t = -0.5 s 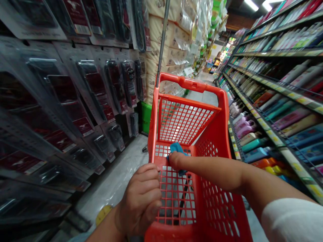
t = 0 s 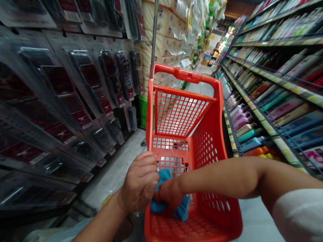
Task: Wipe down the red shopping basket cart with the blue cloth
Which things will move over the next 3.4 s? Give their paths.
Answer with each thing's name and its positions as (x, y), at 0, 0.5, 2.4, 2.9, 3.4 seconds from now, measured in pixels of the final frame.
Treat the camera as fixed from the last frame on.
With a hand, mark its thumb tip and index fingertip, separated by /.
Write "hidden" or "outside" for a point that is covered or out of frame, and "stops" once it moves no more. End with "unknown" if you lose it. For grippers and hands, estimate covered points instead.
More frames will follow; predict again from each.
red shopping basket cart: (186, 149) (183, 155) (175, 152) (177, 155) (178, 154)
blue cloth: (176, 161) (176, 186) hidden hidden hidden
left hand: (156, 183)/(157, 189) (153, 187)/(154, 194) (157, 188)/(156, 203) (158, 188)/(158, 201) (156, 188)/(155, 202)

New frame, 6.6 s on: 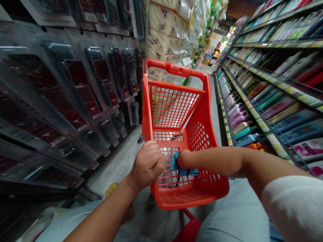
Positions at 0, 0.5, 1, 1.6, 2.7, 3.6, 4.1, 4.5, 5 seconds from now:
red shopping basket cart: (179, 136) (182, 138) (183, 137) (184, 137) (193, 126) (197, 116) (189, 120) (192, 118) (196, 115)
blue cloth: hidden hidden hidden (179, 194) (203, 181) (213, 128) (220, 124) (214, 122) (201, 122)
left hand: (164, 156)/(159, 168) (164, 157)/(158, 170) (163, 158)/(160, 171) (164, 159)/(159, 171) (192, 185)/(191, 196) (192, 158)/(183, 157) (186, 160)/(177, 161) unknown

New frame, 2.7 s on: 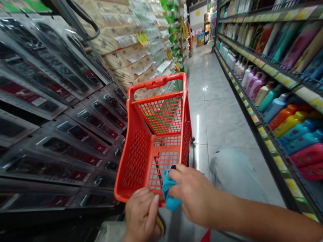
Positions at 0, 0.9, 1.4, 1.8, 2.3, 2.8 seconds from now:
red shopping basket cart: (156, 138) (167, 123) (163, 129) (163, 127) (163, 124) (163, 122)
blue cloth: (171, 189) (186, 127) (197, 118) (192, 118) (187, 120) (181, 124)
left hand: (155, 196)/(161, 205) (165, 167)/(162, 167) (162, 170)/(160, 172) unknown
right hand: (177, 187)/(175, 189) (190, 125)/(186, 121) (197, 113)/(195, 108) (189, 115)/(192, 107) (185, 121)/(186, 115) (181, 127)/(183, 116)

